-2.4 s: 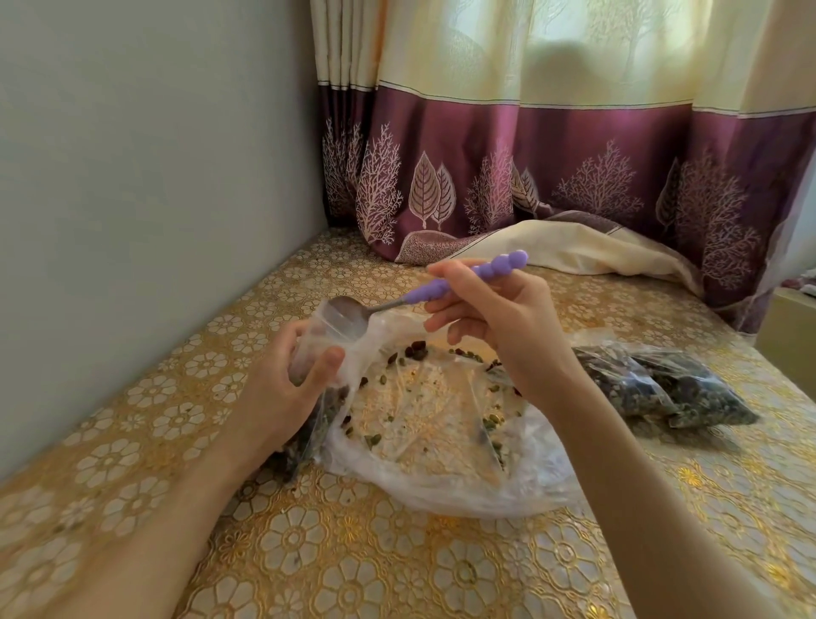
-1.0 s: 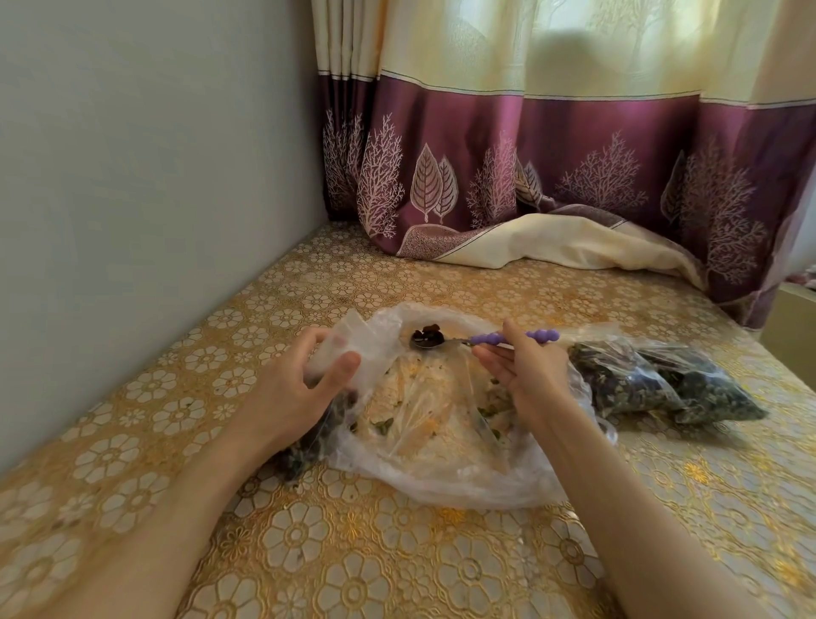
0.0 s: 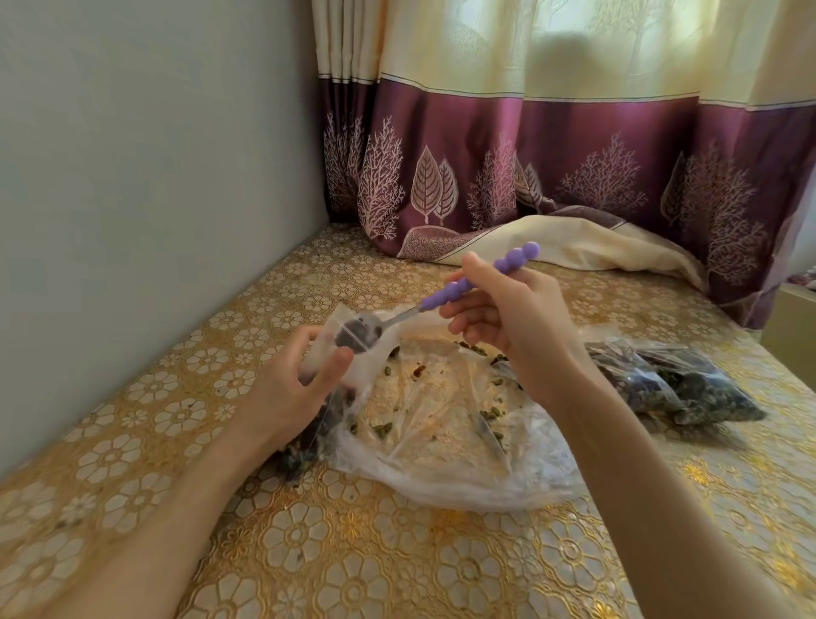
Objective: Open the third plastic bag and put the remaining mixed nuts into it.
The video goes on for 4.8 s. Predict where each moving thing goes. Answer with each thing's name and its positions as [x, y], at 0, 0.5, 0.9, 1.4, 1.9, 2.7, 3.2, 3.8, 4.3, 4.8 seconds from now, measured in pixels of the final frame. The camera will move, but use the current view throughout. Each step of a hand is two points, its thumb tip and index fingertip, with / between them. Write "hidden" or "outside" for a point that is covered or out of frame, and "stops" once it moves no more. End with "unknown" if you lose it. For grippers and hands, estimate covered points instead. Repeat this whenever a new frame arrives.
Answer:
metal spoon with purple handle: [436, 300] [484, 285] [481, 324] [469, 348] [443, 369] [493, 307] [429, 293] [555, 335] [551, 367] [548, 385]
right hand: [461, 253]/[443, 300] [512, 247]/[485, 289] [496, 299]/[480, 323] [486, 315]/[475, 340] [453, 324]/[451, 356] [523, 278]/[505, 304] [449, 264]/[433, 291] [589, 293]/[565, 324] [579, 326]/[560, 355] [567, 345]/[558, 380]

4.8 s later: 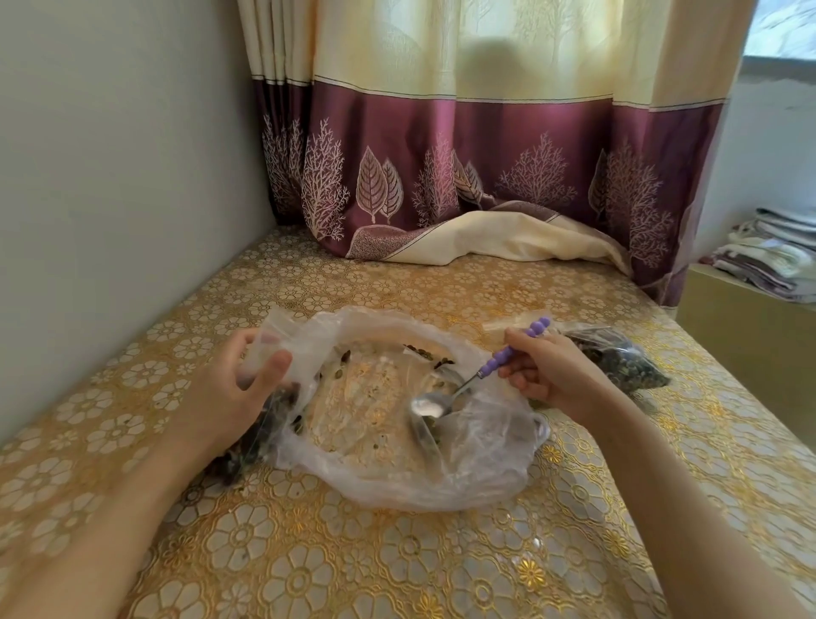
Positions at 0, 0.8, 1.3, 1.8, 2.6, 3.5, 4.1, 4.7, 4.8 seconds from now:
metal spoon with purple handle: [485, 370] [478, 280] [507, 294] [515, 390] [482, 386] [493, 375] [448, 311] [465, 330] [459, 343]
clear zip bag of mixed nuts: [265, 400] [332, 423] [327, 432] [330, 438] [336, 437] [334, 434] [329, 422] [325, 418] [325, 416]
large white plastic bag: [402, 411] [402, 411] [402, 411] [402, 411] [382, 403] stops
left hand: [288, 357]/[283, 346] [347, 375]/[350, 350] [344, 389]/[342, 353] [355, 386]/[352, 355] [360, 382]/[360, 363] [362, 381]/[358, 366] [344, 376]/[346, 355] [330, 371]/[340, 343] [329, 368]/[341, 345]
right hand: [500, 332]/[493, 365] [519, 233]/[492, 275] [544, 248]/[515, 292] [534, 339]/[527, 383] [506, 351]/[491, 382] [523, 352]/[500, 378] [482, 278]/[458, 305] [487, 305]/[462, 331] [481, 313]/[454, 345]

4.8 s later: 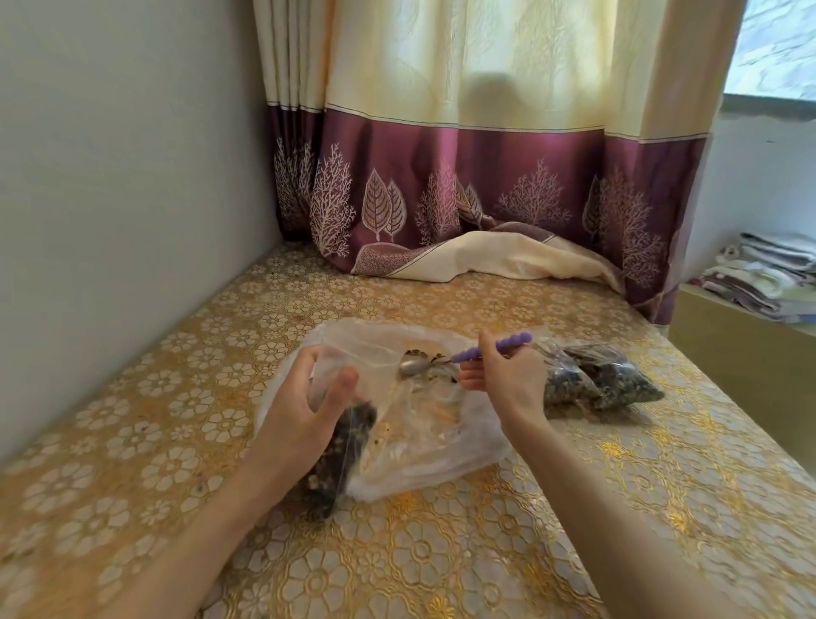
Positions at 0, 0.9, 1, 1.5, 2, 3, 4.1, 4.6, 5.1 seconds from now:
metal spoon with purple handle: [464, 356] [454, 345] [454, 344] [452, 349] [436, 333] [463, 352] [475, 337] [453, 285] [485, 323]
clear zip bag of mixed nuts: [343, 421] [367, 380] stops
left hand: [352, 374]/[355, 355] [365, 334]/[362, 328] [363, 335]/[361, 327] [356, 333]/[353, 322] [355, 336]/[354, 331] [349, 334]/[351, 330] [354, 338]/[352, 333] [368, 344]/[358, 335] [370, 344]/[360, 332]
right hand: [485, 328]/[460, 357] [466, 325]/[451, 344] [468, 325]/[455, 343] [470, 328]/[453, 348] [445, 317]/[432, 334] [481, 337]/[466, 353] [499, 323]/[481, 335] [479, 262]/[457, 286] [505, 297]/[486, 323]

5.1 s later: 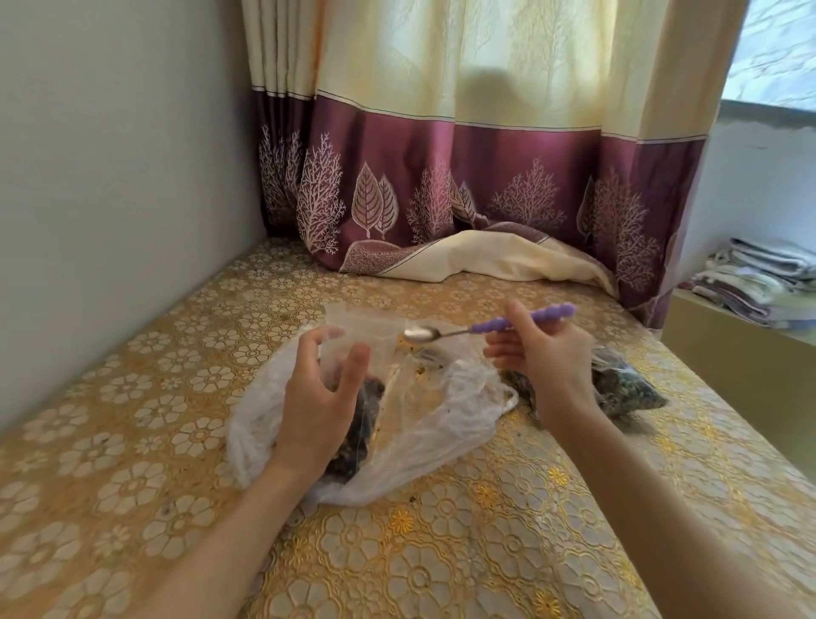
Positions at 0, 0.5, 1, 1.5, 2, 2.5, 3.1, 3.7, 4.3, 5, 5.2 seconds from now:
metal spoon with purple handle: [487, 325] [505, 365] [506, 367] [512, 372] [506, 372] [508, 378] [508, 373] [509, 377] stops
right hand: [509, 298]/[489, 326] [528, 333]/[508, 366] [528, 340]/[506, 366] [538, 346]/[511, 370] [522, 359]/[506, 372] [528, 364]/[504, 382] [526, 352]/[504, 371] [523, 367]/[504, 376] [526, 359]/[506, 374] [524, 370]/[511, 379] [523, 370]/[505, 382]

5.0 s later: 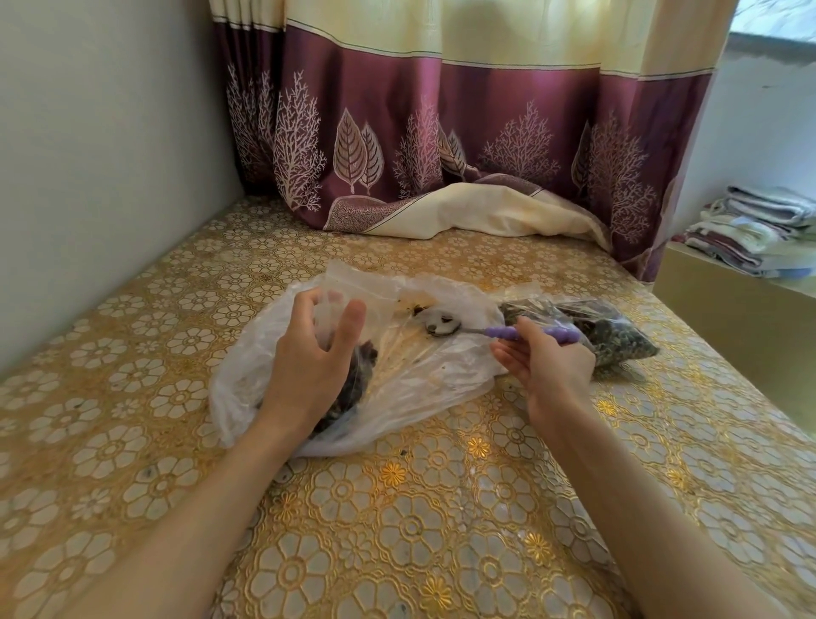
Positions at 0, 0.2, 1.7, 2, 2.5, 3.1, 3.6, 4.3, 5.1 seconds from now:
metal spoon with purple handle: [500, 332] [499, 333] [498, 328] [494, 330] [496, 333] [439, 275] [471, 299] [498, 314] [481, 289]
right hand: [516, 322]/[503, 331] [515, 322]/[497, 334] [513, 314]/[495, 326] [513, 313]/[492, 330] [520, 316]/[497, 336] [468, 258]/[451, 271] [486, 276]/[463, 298] [515, 292]/[492, 313] [509, 271]/[483, 287]

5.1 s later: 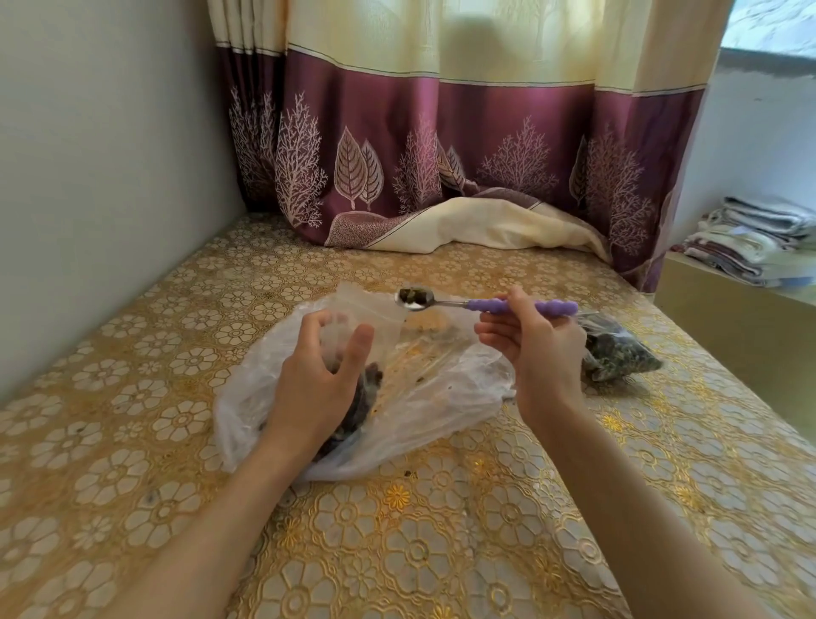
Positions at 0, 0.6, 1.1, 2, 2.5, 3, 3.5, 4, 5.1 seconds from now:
metal spoon with purple handle: [483, 305] [468, 284] [509, 340] [509, 312] [457, 265] [514, 279] [393, 343] [318, 328] [296, 344]
clear zip bag of mixed nuts: [353, 374] [352, 372] [352, 371] [352, 373] [351, 373] [344, 357] [175, 297] [143, 299] [160, 364]
left hand: [367, 327]/[346, 315] [363, 325]/[345, 311] [364, 324]/[343, 310] [365, 327]/[346, 311] [365, 324]/[345, 312] [334, 301]/[324, 284] [90, 211]/[150, 258] [60, 220]/[126, 254] [168, 282]/[177, 301]
right hand: [510, 287]/[485, 303] [498, 268]/[480, 281] [534, 306]/[510, 336] [544, 283]/[520, 312] [492, 238]/[467, 258] [558, 259]/[528, 281] [419, 305]/[395, 340] [334, 291]/[315, 326] [310, 316]/[281, 350]

